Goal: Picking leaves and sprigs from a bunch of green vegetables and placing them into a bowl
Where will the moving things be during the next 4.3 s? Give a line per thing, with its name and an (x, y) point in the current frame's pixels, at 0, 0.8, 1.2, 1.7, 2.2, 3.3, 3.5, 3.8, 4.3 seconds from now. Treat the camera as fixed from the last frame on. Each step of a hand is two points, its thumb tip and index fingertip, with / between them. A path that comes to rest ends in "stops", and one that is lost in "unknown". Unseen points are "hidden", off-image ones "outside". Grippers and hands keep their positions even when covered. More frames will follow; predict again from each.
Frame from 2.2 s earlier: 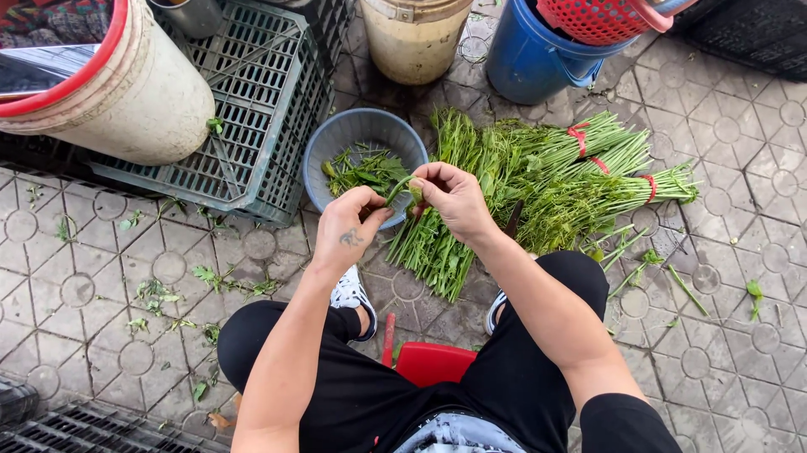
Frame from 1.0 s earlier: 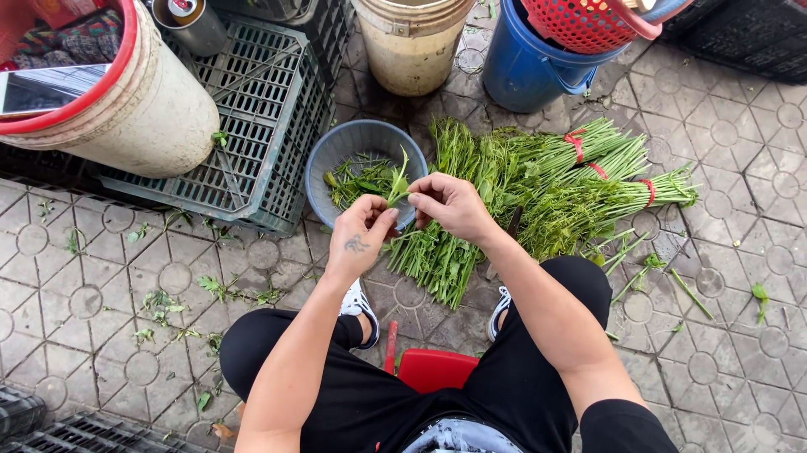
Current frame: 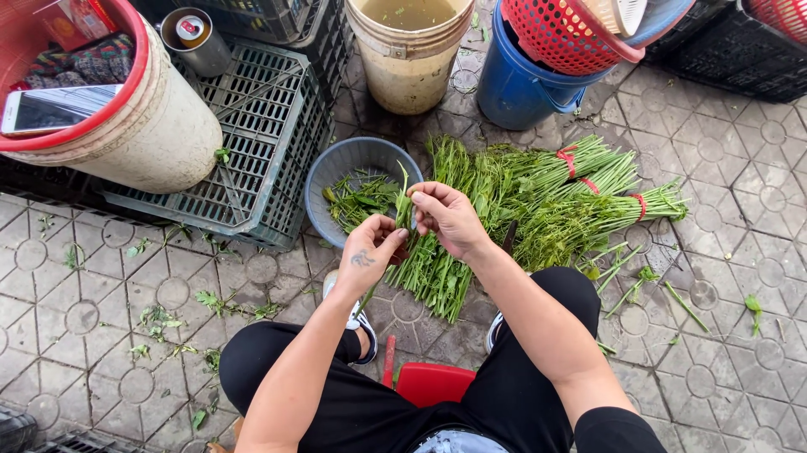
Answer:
thick green vegetable stem: (398, 226) (387, 219) (395, 222) (364, 209) (371, 203) (422, 227) (422, 230) (413, 222) (411, 221)
left hand: (406, 231)/(402, 233) (394, 220)/(393, 225) (397, 214)/(398, 218) (353, 191)/(360, 189) (372, 208)/(371, 186) (423, 229)/(430, 225) (421, 228)/(431, 223) (407, 226)/(414, 224) (408, 224)/(415, 221)
right hand: (415, 198)/(412, 192) (403, 188)/(400, 183) (404, 215)/(402, 212) (413, 327)/(411, 324) (422, 339)/(428, 328) (440, 216)/(435, 210) (438, 205)/(433, 198) (521, 145)/(516, 139) (443, 162)/(448, 134)

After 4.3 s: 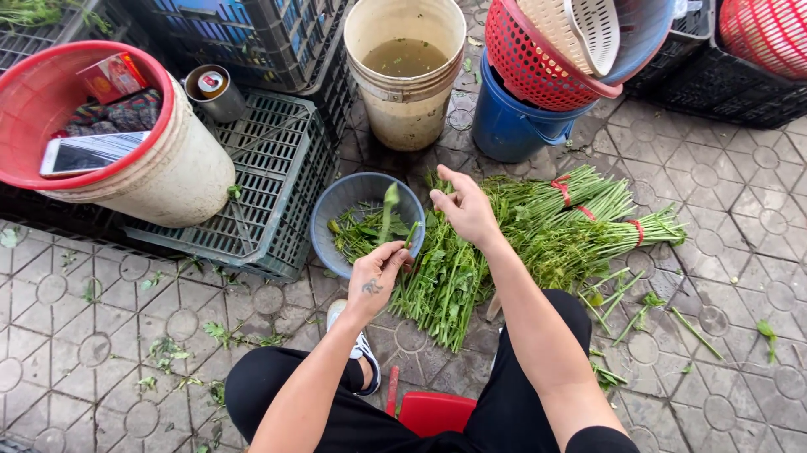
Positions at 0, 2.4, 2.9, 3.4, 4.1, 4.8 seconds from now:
thick green vegetable stem: (406, 247) (361, 306) (425, 254) (418, 255) (355, 223) (392, 254)
left hand: (403, 249)/(410, 247) (426, 258)/(434, 238) (424, 259)/(426, 254) (421, 258)/(424, 249) (356, 232)/(361, 224) (400, 251)/(408, 248)

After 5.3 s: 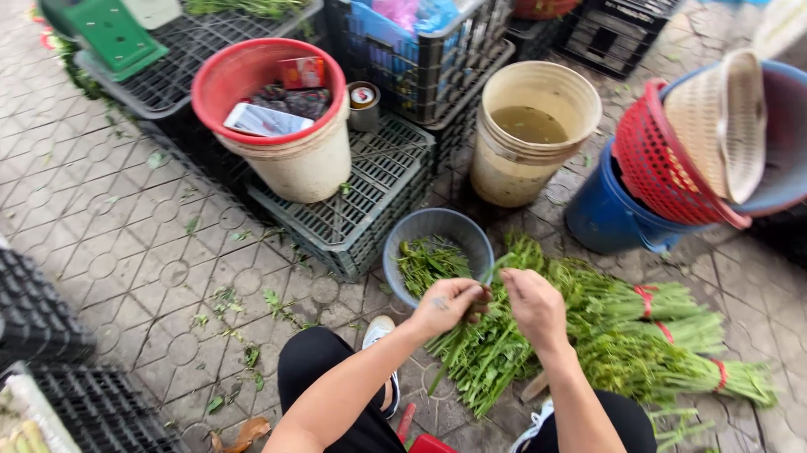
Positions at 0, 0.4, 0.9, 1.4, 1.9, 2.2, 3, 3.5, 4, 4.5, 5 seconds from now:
thick green vegetable stem: (472, 308) (458, 290) (451, 245) (450, 286) (500, 305) (492, 316) (483, 315) (451, 282) (515, 270) outside outside
left hand: (480, 289)/(490, 292) (457, 264)/(467, 261) (451, 249)/(450, 243) (482, 291)/(482, 288) (497, 313)/(501, 307) (494, 311)/(497, 307) (486, 302)/(490, 300) (431, 246)/(442, 242) (474, 258)/(484, 239) (452, 262)/(457, 251) (476, 269)/(479, 259)
right hand: (504, 280)/(504, 271) (471, 332)/(470, 335) (479, 396)/(485, 399) (511, 318)/(515, 319) (517, 308)/(516, 303) (536, 301)/(535, 293) (567, 283)/(565, 279) (572, 279)/(599, 256) (510, 300)/(505, 297) outside (643, 347)/(641, 333)

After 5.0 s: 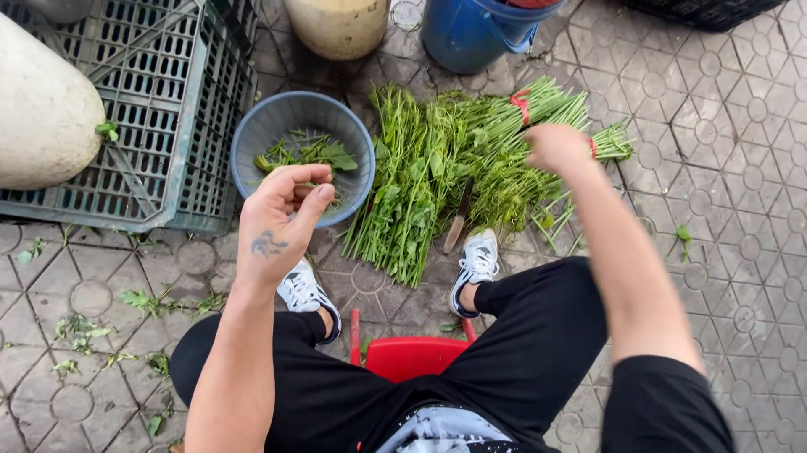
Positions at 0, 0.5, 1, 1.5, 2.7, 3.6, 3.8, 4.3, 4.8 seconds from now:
leafy green shoot with tendrils: hidden hidden hidden (461, 174) (386, 190) (334, 192) (332, 184) (274, 182) (315, 176)
left hand: (329, 186)/(327, 169) (272, 152)/(273, 140) (311, 144)/(312, 135) (377, 160)/(375, 148) (377, 196)/(380, 190) (335, 205)/(334, 194) (327, 197)/(332, 183) (278, 187)/(290, 183) (317, 187)/(326, 187)
right hand: (529, 161)/(525, 148) (396, 216)/(404, 205) (405, 214)/(406, 203) (444, 187)/(447, 180) (443, 156)/(437, 144) (380, 157)/(375, 155) (377, 132)/(370, 128) (444, 64)/(445, 66) (349, 131)/(346, 123)

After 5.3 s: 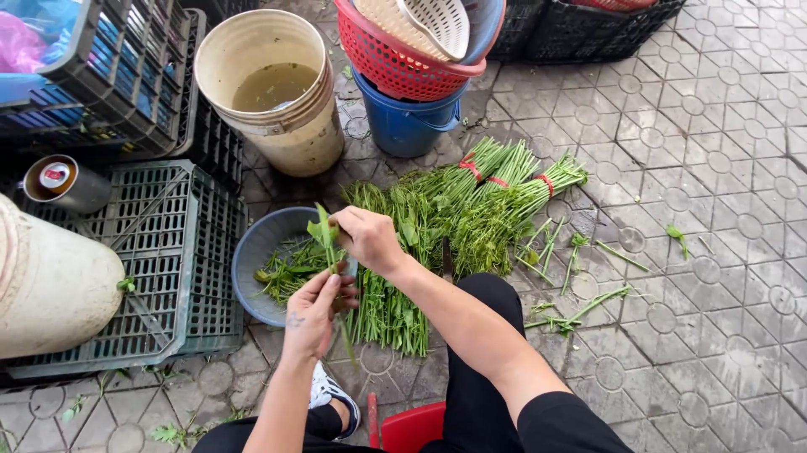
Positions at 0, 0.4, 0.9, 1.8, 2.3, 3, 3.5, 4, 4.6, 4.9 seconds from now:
leafy green shoot with tendrils: (335, 267) (318, 261) (285, 281) (338, 282) (316, 290) (280, 276) (319, 281) (286, 282) (312, 286) (322, 282)
left hand: (337, 279)/(342, 265) (313, 254)/(321, 242) (277, 266)/(287, 255) (338, 276)/(341, 278) (316, 285)/(319, 288) (276, 281)/(283, 279) (324, 286)/(328, 280) (274, 273)/(280, 267) (316, 278)/(319, 272) (324, 288)/(327, 281)
right hand: (331, 224)/(330, 224) (328, 300)/(334, 294) (377, 378)/(350, 392) (351, 270)/(348, 264) (340, 266)/(336, 263) (314, 229)/(303, 215) (315, 248)/(312, 250) (338, 308)/(338, 310) (346, 281)/(336, 282) (338, 264)/(338, 258)

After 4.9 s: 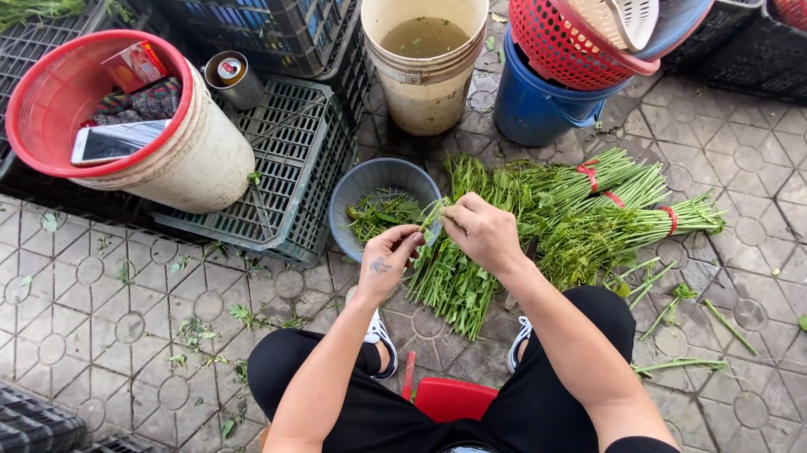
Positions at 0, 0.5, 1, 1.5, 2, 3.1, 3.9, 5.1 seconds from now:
leafy green shoot with tendrils: (421, 230) (392, 230) (384, 232) (348, 233) (391, 225) (418, 249) (441, 225) (423, 230)
left hand: (420, 236)/(424, 232) (390, 233)/(392, 227) (384, 234)/(385, 231) (364, 223)/(362, 221) (395, 230)/(392, 227) (428, 244)/(427, 243) (438, 246)/(443, 242) (416, 239)/(427, 237)
right hand: (442, 219)/(444, 213) (414, 214)/(411, 212) (427, 195)/(422, 194) (415, 199)/(413, 187) (415, 204)/(415, 204) (450, 237)/(449, 233) (464, 192)/(464, 194) (452, 209)/(447, 207)

